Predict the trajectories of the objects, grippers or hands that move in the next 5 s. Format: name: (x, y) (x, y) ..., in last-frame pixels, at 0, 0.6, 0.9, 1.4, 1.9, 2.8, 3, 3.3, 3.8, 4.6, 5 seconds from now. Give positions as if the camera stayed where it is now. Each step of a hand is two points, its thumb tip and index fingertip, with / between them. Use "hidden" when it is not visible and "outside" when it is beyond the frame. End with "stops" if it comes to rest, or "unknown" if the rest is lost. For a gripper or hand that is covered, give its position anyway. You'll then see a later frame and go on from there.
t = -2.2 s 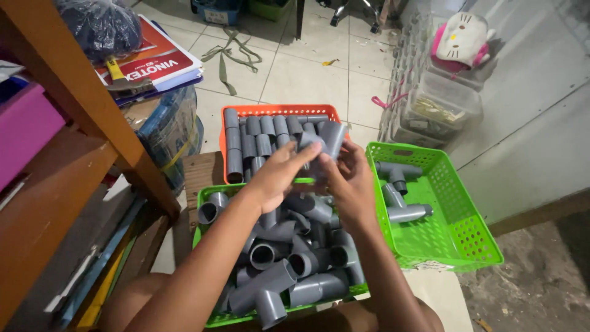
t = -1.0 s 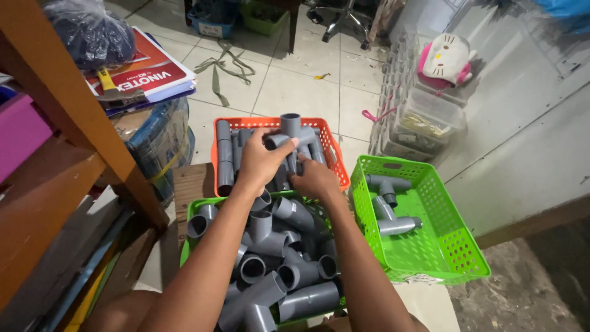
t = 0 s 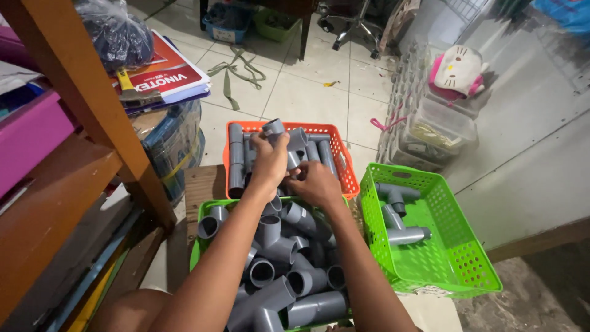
gray PVC tee fitting: (288, 141) (288, 142) (299, 148) (299, 147) (301, 146) (307, 158) (312, 159) (311, 165) (300, 148) stops
short gray PVC pipe: hidden (328, 156) (333, 152) (335, 151) (337, 150) (333, 147) (333, 141) (314, 143) (288, 119) (283, 120) (285, 124)
left hand: (287, 132)/(269, 136) (291, 132)/(281, 138) (303, 139)/(290, 140) (300, 138)/(285, 138) (299, 144)/(285, 134) (312, 146)/(301, 119) (318, 153)/(315, 129) (320, 170)/(313, 124) (301, 138)/(280, 109) (294, 135)/(277, 112) (297, 136)/(280, 120)
right hand: (287, 181)/(294, 175) (336, 150)/(339, 155) (342, 151)/(345, 147) (339, 153)/(345, 145) (349, 155)/(350, 140) (327, 152)/(345, 138) (333, 147)/(342, 135) (323, 142)/(321, 125) (331, 151)/(326, 141) (323, 155)/(322, 152) (348, 148)/(337, 141)

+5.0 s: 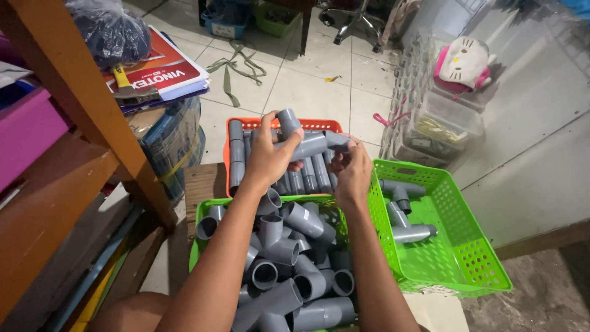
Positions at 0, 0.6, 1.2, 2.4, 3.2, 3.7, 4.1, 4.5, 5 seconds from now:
gray PVC tee fitting: (302, 145) (306, 148) (320, 157) (279, 125) (276, 122) (286, 125) (294, 127) (306, 135) (315, 135)
short gray PVC pipe: (287, 119) (291, 127) (297, 152) hidden hidden hidden hidden hidden hidden
short gray PVC pipe: (337, 140) (333, 139) (330, 133) (248, 123) (244, 123) (255, 123) (262, 122) (275, 126) (292, 128)
left hand: (299, 131)/(282, 114) (304, 135)/(285, 125) (305, 127)/(291, 127) (231, 99)/(271, 123) (222, 100)/(267, 119) (241, 100)/(279, 124) (248, 97)/(287, 123) (265, 102)/(301, 128) (282, 122)/(315, 142)
right hand: (352, 143)/(340, 136) (317, 145)/(348, 124) (314, 157)/(347, 117) (301, 161)/(304, 151) (290, 150)/(300, 131) (304, 137)/(307, 130) (344, 134)/(352, 128) (340, 141)/(351, 125) (297, 150)/(346, 118)

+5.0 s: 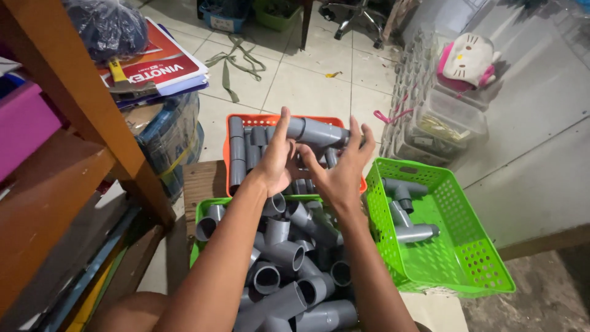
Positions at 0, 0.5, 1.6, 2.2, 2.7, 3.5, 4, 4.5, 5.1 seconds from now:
gray PVC tee fitting: (319, 135) (327, 154) (337, 165) (335, 156) (337, 158) (337, 158) (333, 154) (324, 144) (325, 145)
short gray PVC pipe: (295, 127) (321, 141) (334, 135) (318, 124) (321, 126) (321, 127) (312, 126) (294, 120) (297, 120)
short gray PVC pipe: (345, 137) hidden hidden hidden hidden hidden hidden (361, 169) (356, 167)
left hand: (284, 121)/(318, 141) (323, 123)/(344, 149) (345, 145)/(331, 131) (326, 132)/(328, 131) (331, 133)/(327, 129) (330, 135)/(326, 131) (321, 130)/(320, 132) (305, 123)/(304, 127) (308, 128)/(303, 126)
right hand: (300, 149)/(351, 118) (317, 161)/(334, 120) (349, 154)/(345, 123) outside/(435, 325) outside/(379, 324) unknown

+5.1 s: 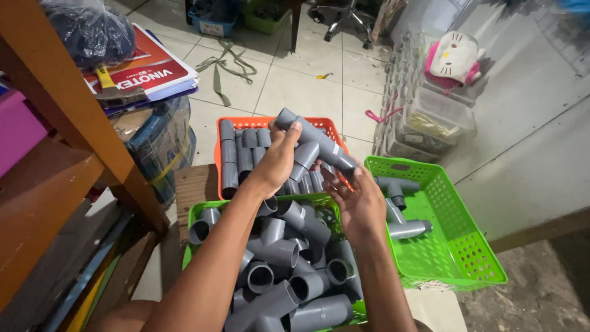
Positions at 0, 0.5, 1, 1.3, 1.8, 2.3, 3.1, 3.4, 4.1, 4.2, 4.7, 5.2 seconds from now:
gray PVC tee fitting: (315, 143) (318, 142) (330, 149) (338, 146) (320, 153) (327, 160) (325, 157) (307, 139) (299, 134) (307, 136) (334, 157) (335, 157)
short gray PVC pipe: (298, 171) (299, 173) (309, 183) (316, 189) (328, 200) (345, 188) (352, 184) (347, 156) (316, 162) (323, 160) hidden hidden
short gray PVC pipe: (287, 119) (287, 121) (309, 129) (316, 124) (298, 131) (304, 142) (300, 148) (283, 128) (277, 127) (287, 130) (323, 154) (324, 154)
short gray PVC pipe: (347, 164) (351, 161) (358, 165) (362, 159) (340, 170) (353, 168) (351, 157) (329, 142) hidden hidden hidden hidden
left hand: (298, 126)/(293, 125) (293, 127)/(289, 126) (319, 142)/(313, 128) (310, 123)/(321, 123) (315, 131)/(306, 136) (298, 122)/(322, 141) (288, 123)/(341, 129) (263, 106)/(323, 119) (258, 118)/(311, 117) (276, 119)/(322, 122) (329, 147)/(338, 128) (333, 144)/(348, 135)
right hand: (357, 172)/(351, 160) (360, 168)/(356, 156) (343, 149)/(375, 147) (325, 151)/(365, 135) (312, 200)/(346, 144) (330, 189)/(357, 140) (347, 173)/(349, 116) (354, 146)/(347, 133) (305, 166)/(326, 137) (317, 163)/(340, 132) (322, 171)/(340, 126) (326, 176)/(329, 121)

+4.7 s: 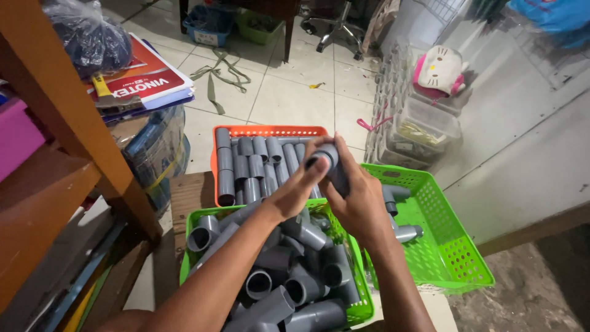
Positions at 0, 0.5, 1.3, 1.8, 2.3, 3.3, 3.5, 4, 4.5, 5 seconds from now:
gray PVC tee fitting: (330, 164) (330, 165) (354, 181) (418, 222) (407, 252) stops
short gray PVC pipe: (319, 161) (320, 161) (347, 181) (406, 219) (393, 252) hidden hidden hidden hidden hidden
gray PVC tee fitting: (308, 234) (308, 234) (308, 234) (308, 234) (308, 234) (308, 209) (311, 166) (297, 149) (287, 143) (291, 138)
left hand: (325, 155)/(332, 137) (329, 152)/(342, 143) (355, 180)/(355, 171) (324, 151)/(339, 154) (312, 143)/(328, 145) (305, 145)/(312, 159) (320, 154)/(317, 144) (299, 142)/(284, 141) (293, 153)/(274, 137) (286, 125)/(284, 134)
right hand: (318, 178)/(334, 135) (322, 183)/(324, 130) (340, 190)/(343, 163) (406, 238)/(410, 213) (387, 268)/(395, 239) (321, 211)/(318, 195) (332, 159)/(325, 166) (295, 181)/(309, 168) (292, 184)/(313, 170) (293, 183)/(300, 177)

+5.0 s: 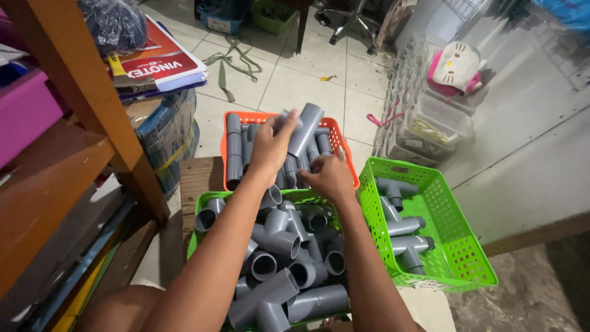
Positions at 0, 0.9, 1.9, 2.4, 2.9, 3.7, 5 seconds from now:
gray PVC tee fitting: (301, 126) (283, 120) (296, 128) (291, 128) (301, 135) (303, 132) (291, 112)
short gray PVC pipe: hidden hidden hidden hidden (337, 142) (334, 140) (299, 145)
left hand: (297, 113)/(293, 123) (289, 128)/(266, 119) (302, 123)/(283, 122) (298, 124)/(277, 123) (300, 127)/(286, 129) (307, 127)/(297, 127) (308, 134)/(293, 135)
right hand: (300, 173)/(307, 167) (295, 173)/(304, 153) (325, 172)/(329, 162) (322, 175)/(328, 167) (347, 138)/(346, 147) (343, 143)/(342, 135) (283, 158)/(301, 137)

